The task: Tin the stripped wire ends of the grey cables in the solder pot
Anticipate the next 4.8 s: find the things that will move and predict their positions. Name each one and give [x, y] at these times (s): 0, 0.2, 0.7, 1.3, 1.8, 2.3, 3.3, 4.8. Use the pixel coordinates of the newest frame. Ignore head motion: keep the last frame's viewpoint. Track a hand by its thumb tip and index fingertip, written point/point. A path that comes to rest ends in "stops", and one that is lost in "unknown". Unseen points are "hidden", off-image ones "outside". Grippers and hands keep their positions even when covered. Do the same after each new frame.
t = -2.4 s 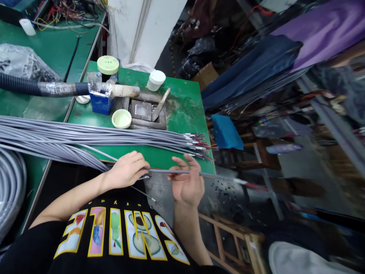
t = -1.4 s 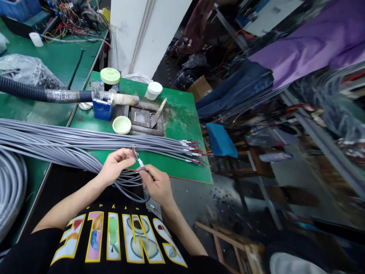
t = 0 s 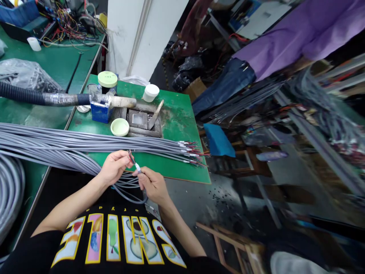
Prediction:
right hand: [138, 173]/[131, 178] [138, 173]/[132, 178] [143, 169]/[138, 177] [140, 168]/[134, 176] [135, 170]/[130, 178] [134, 167]/[130, 171] [141, 157]/[136, 160] [138, 160]/[135, 163]

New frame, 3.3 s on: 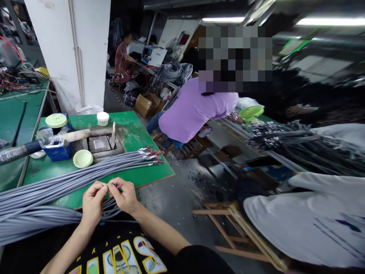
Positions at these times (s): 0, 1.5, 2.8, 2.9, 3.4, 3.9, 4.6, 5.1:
grey cable with stripped wire ends: [116, 204] [111, 209] [131, 225] [132, 227] [147, 234] [134, 224] [125, 223] [114, 214]
loose bunch of grey cables: [43, 218] [43, 218] [38, 217] [41, 217] [50, 233] [34, 233] stops
left hand: [107, 186]/[105, 191] [103, 190]/[102, 194] [76, 206]/[80, 202] [88, 205]/[93, 199] [109, 219]/[121, 222] unknown
right hand: [109, 185]/[106, 190] [107, 190]/[105, 193] [131, 203]/[130, 207] [133, 205]/[132, 208] [136, 201]/[136, 206] [125, 198]/[124, 201] [115, 199]/[115, 205] [102, 185]/[103, 190]

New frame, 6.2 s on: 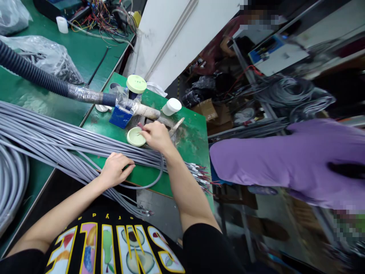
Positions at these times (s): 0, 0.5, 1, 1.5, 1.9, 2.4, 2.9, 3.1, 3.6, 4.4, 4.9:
grey cable with stripped wire ends: [156, 180] [160, 177] [160, 177] [161, 177] [168, 192] [163, 207] [156, 205] [155, 202] [151, 213] [144, 214] [146, 203]
left hand: [134, 165]/[134, 167] [134, 164]/[133, 165] [134, 164]/[134, 165] [134, 164]/[133, 166] [138, 165]/[137, 166] [156, 171]/[151, 170] [159, 178]/[160, 173] [159, 185]/[156, 186] [160, 197]/[156, 201] [152, 191]/[148, 200] [151, 186]/[149, 188]
right hand: [141, 131]/[142, 136] [162, 131]/[163, 137] [161, 133]/[161, 138] [162, 133]/[166, 138] [168, 154]/[166, 160] [155, 175]/[152, 173] [159, 180]/[158, 163] [158, 186]/[157, 176] [168, 183]/[167, 187] [155, 179]/[157, 180] [159, 175]/[159, 175]

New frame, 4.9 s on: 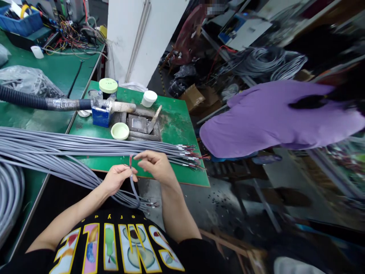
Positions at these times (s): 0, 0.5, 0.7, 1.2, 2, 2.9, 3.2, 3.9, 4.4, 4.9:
grey cable with stripped wire ends: [133, 187] [136, 190] [137, 189] [136, 180] [130, 188] [131, 188] [133, 192] [130, 189] [136, 179] [146, 179]
left hand: [133, 170]/[136, 175] [138, 175]/[138, 179] [139, 173]/[138, 177] [133, 165]/[129, 165] [128, 172]/[133, 173] [132, 176]/[135, 178] [133, 179]/[136, 181] [129, 174]/[133, 175] [127, 156]/[129, 156] [121, 153]/[118, 146]
right hand: [137, 159]/[138, 159] [147, 149]/[147, 152] [135, 164]/[134, 163] [134, 157]/[131, 161] [134, 157]/[131, 160] [126, 159]/[127, 160] [141, 148]/[145, 155] [124, 157]/[126, 160] [134, 168]/[124, 165] [136, 168]/[131, 160]

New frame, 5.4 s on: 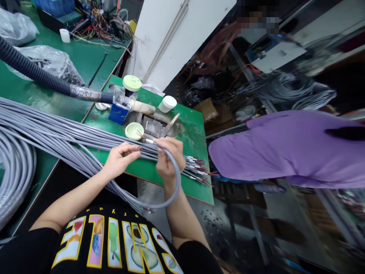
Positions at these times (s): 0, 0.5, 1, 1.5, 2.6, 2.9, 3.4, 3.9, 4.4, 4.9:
grey cable with stripped wire ends: [178, 179] [166, 155] [161, 157] [162, 142] [157, 185] [153, 200] [150, 204] [148, 204] [148, 204] [147, 200]
left hand: [141, 153]/[140, 151] [101, 138]/[103, 136] [100, 138]/[103, 137] [99, 137]/[101, 136] [147, 155]/[148, 176] [153, 164]/[144, 181] [151, 169]/[146, 183] [150, 169]/[148, 182] [148, 169]/[136, 186] [150, 172]/[139, 188]
right hand: [158, 149]/[153, 144] [144, 119]/[141, 121] [139, 121]/[136, 124] [168, 114]/[165, 115] [153, 170]/[145, 168] [151, 187]/[142, 185] [145, 194]/[137, 192] [145, 195]/[135, 193] [149, 197]/[138, 194] [141, 183]/[141, 194]

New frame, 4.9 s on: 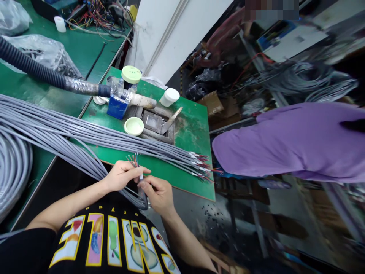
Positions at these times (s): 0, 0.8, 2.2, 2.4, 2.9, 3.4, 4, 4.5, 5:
grey cable with stripped wire ends: [144, 197] [149, 194] [148, 192] [149, 190] [150, 189] [150, 191] [154, 187] [154, 168] [152, 169]
left hand: [148, 169]/[136, 185] [149, 168]/[149, 168] [144, 155]/[136, 160] [147, 158]/[138, 161] [147, 165]/[140, 166] [145, 157]/[140, 157] [144, 155]/[138, 157] [131, 154]/[132, 154] [131, 156]/[133, 157]
right hand: [139, 180]/[139, 191] [146, 173]/[141, 186] [144, 169]/[140, 182] [147, 165]/[140, 174] [149, 161]/[143, 173] [145, 164]/[140, 174] [144, 156]/[143, 156] [138, 124]/[141, 130] [132, 126]/[135, 131]

